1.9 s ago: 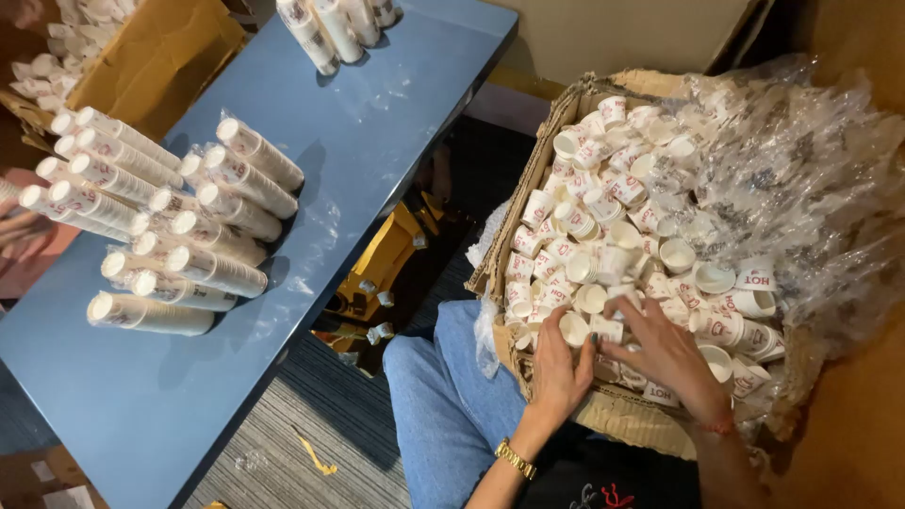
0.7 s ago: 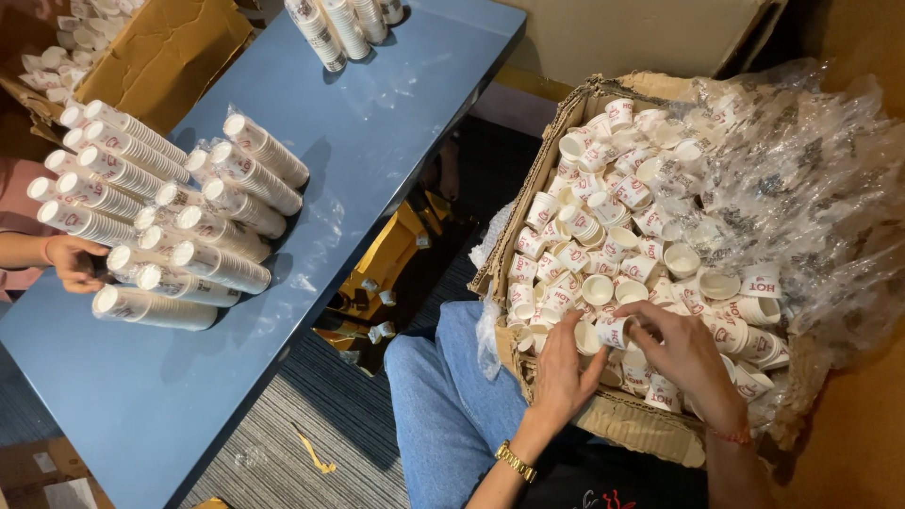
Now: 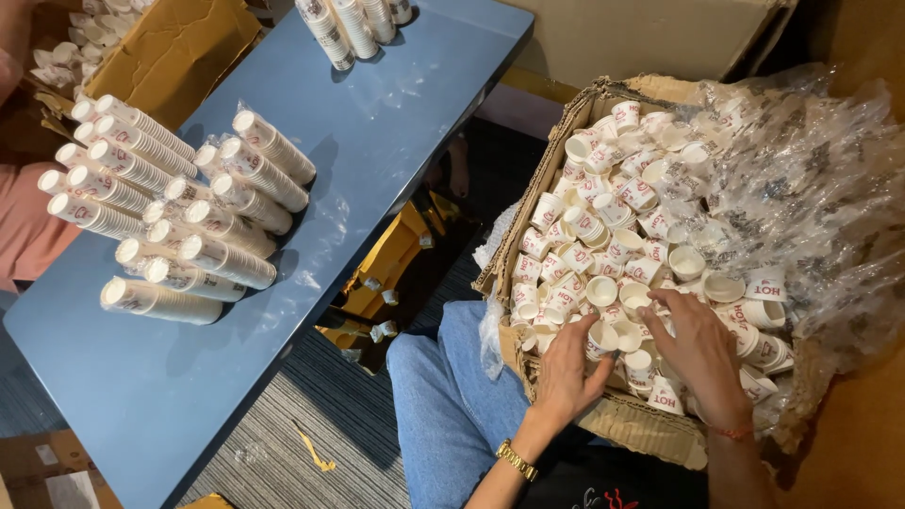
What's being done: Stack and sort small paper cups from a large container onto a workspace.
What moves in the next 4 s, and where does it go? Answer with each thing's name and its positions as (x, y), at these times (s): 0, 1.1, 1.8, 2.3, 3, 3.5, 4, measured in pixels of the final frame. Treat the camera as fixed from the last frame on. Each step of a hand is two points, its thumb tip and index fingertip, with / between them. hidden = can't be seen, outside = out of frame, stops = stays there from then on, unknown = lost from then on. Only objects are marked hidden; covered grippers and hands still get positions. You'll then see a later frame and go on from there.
white paper cup with red print: (635, 298) (622, 296) (600, 328) hidden hidden hidden hidden
white paper cup with red print: hidden hidden hidden hidden (625, 302) (614, 319) (604, 334)
left hand: (610, 359)/(594, 315) (607, 349)/(580, 308) (617, 365)/(575, 306) (614, 357)/(600, 323) (617, 353)/(588, 320) (613, 351)/(585, 304) (611, 359)/(583, 320)
right hand: (645, 310)/(656, 294) (633, 306)/(638, 311) (604, 348)/(595, 334) (604, 346)/(604, 333) (615, 314)/(639, 305) (605, 327)/(609, 297) (594, 345)/(598, 317)

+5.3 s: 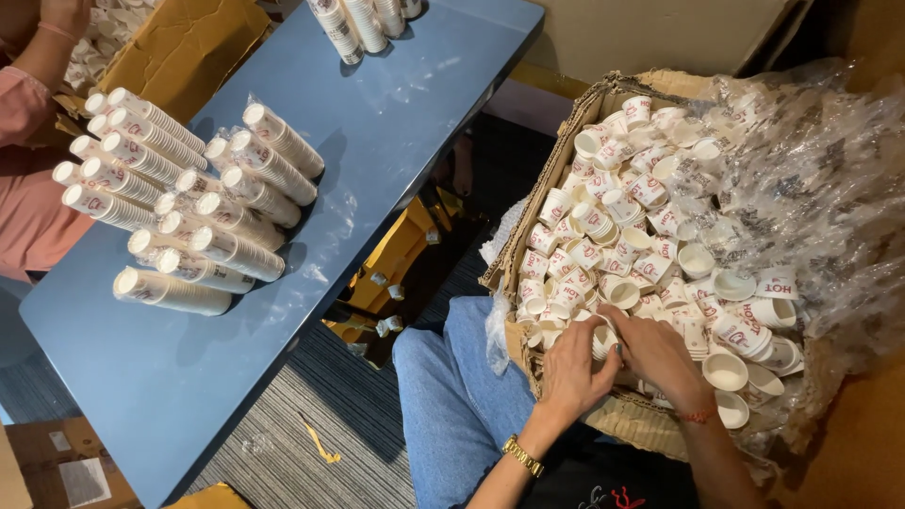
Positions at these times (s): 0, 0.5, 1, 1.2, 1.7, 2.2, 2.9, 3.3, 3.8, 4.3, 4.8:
stack of white paper cups: (601, 342) (603, 338) (603, 337) (601, 337) (612, 353) (602, 342) (600, 341) (606, 340) (608, 345) (617, 343) (618, 349)
white paper cup with red print: hidden (628, 314) (631, 304) (612, 329) hidden hidden hidden hidden hidden hidden hidden
left hand: (614, 349)/(600, 321) (618, 349)/(595, 312) (618, 347)/(591, 310) (619, 351)/(593, 306) (628, 367)/(612, 324) (622, 355)/(610, 319) (622, 355)/(610, 320) (619, 353)/(592, 305) (625, 365)/(622, 324) stops
right hand: (621, 341)/(604, 305) (629, 306)/(641, 302) (652, 300)/(654, 285) (628, 324)/(624, 311) (617, 333)/(612, 304) (655, 338)/(651, 320) (647, 336)/(637, 324) (643, 299)/(644, 289) (633, 337)/(634, 317) (804, 215)/outside (834, 220)/(895, 207)

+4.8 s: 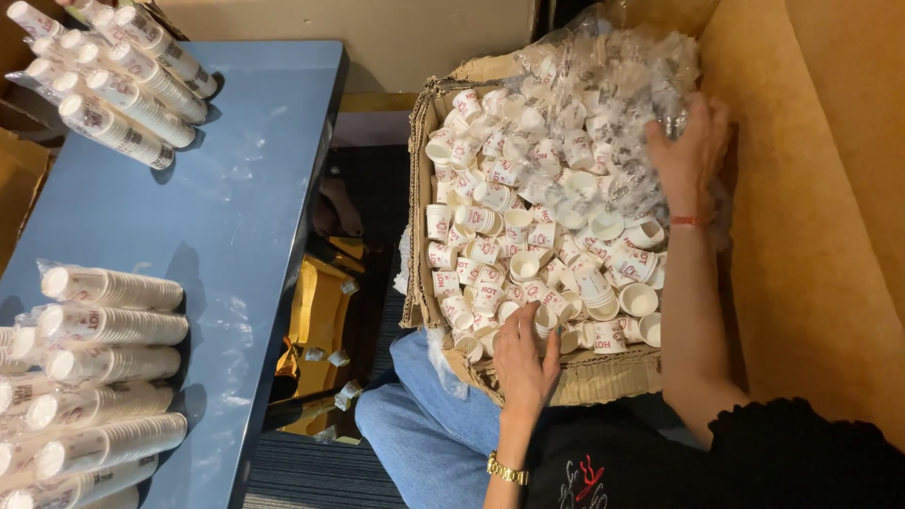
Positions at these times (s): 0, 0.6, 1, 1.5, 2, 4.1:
bunch of clear plastic sleeves: (636, 113) (723, 132) (699, 128) (726, 162) (718, 191) (718, 191)
crumpled clear plastic wrap: (577, 88) (577, 88) (577, 88) (577, 88) (593, 117) (624, 73)
right hand: (652, 127)/(688, 98) (764, 106)/(761, 128) (740, 94)/(743, 77) (751, 91)/(740, 90) (572, 162)/(602, 67) (675, 55)/(694, 8)

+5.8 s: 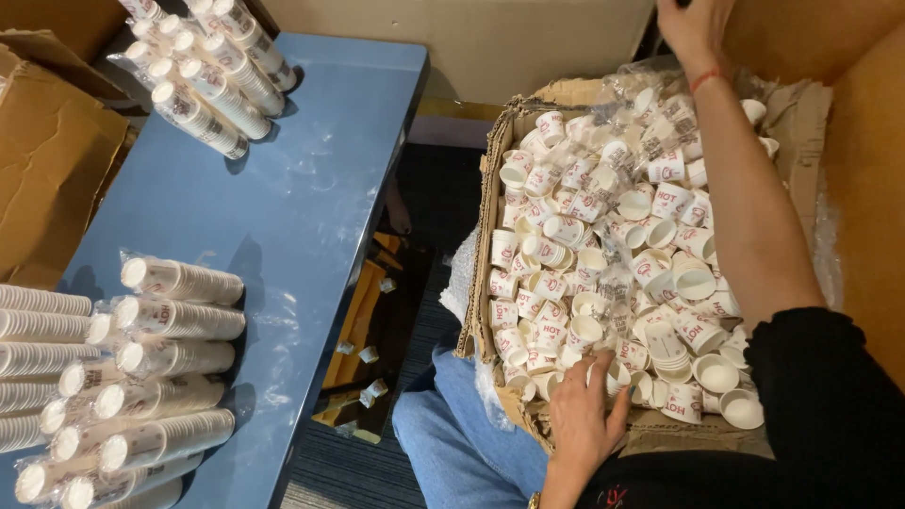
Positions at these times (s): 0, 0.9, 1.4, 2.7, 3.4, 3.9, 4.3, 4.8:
stack of white paper cups: (611, 376) (603, 376) (592, 378) (586, 366) (599, 375) (599, 375) (598, 374) (586, 372)
white paper cup with red print: hidden hidden hidden hidden hidden (684, 257) (634, 306) hidden
left hand: (627, 390)/(607, 353) (619, 384)/(587, 347) (605, 385)/(581, 349) (599, 381)/(569, 341) (612, 392)/(587, 348) (612, 391)/(586, 346) (612, 391)/(583, 347) (601, 384)/(573, 348)
right hand: (640, 18)/outside (712, 300)/(694, 244) (591, 350)/(593, 338) (616, 357)/(610, 331) (643, 303)/(636, 255) (681, 275)/(695, 232) (641, 320)/(632, 281) (592, 388)/(562, 339)

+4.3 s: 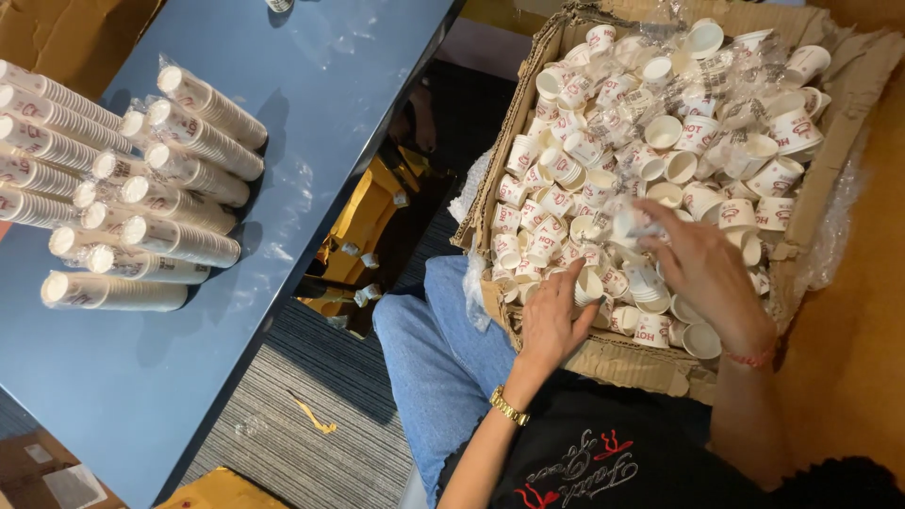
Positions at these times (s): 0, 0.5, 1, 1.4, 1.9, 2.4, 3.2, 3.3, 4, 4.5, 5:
white paper cup with red print: hidden hidden hidden (674, 182) (673, 233) (596, 272) (591, 273) hidden hidden hidden hidden
left hand: (596, 303)/(579, 259) (587, 299)/(569, 261) (597, 306)/(585, 260) (598, 307)/(585, 262) (599, 306)/(582, 257) (596, 303)/(585, 256) (598, 299)/(576, 254) (598, 298)/(580, 255) (603, 314)/(601, 271) (603, 306)/(591, 261) (597, 301)/(584, 256)
right hand: (640, 237)/(640, 199) (578, 294)/(561, 245) (650, 196)/(661, 153) (673, 191)/(690, 170) (661, 219)/(676, 200) (595, 284)/(581, 242) (617, 272)/(592, 258) (617, 260)/(602, 239) (610, 275)/(614, 243) (654, 239)/(660, 206) (601, 282)/(591, 242)

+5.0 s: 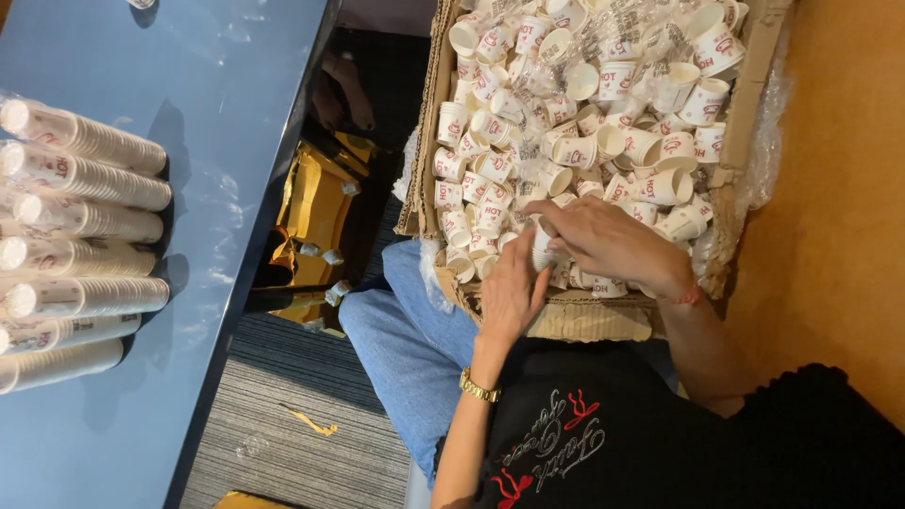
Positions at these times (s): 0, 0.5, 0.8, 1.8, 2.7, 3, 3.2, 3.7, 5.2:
stack of white paper cups: (544, 250) (547, 248) (548, 246) (543, 246) (576, 220) (628, 199) (664, 223) (621, 215) hidden
left hand: (548, 267)/(525, 224) (550, 267)/(535, 226) (551, 266)/(537, 224) (547, 266)/(532, 224) (561, 251)/(578, 201) (625, 202)/(703, 179) (644, 204)/(701, 167) (634, 214)/(699, 159) (553, 225)/(535, 190)
right hand: (546, 249)/(527, 209) (615, 220)/(609, 181) (597, 217)/(588, 205) (546, 227)/(528, 208) (580, 180)/(576, 176) (688, 168)/(664, 170) (706, 208)/(659, 226) (617, 203)/(775, 183) (668, 220)/(685, 210)

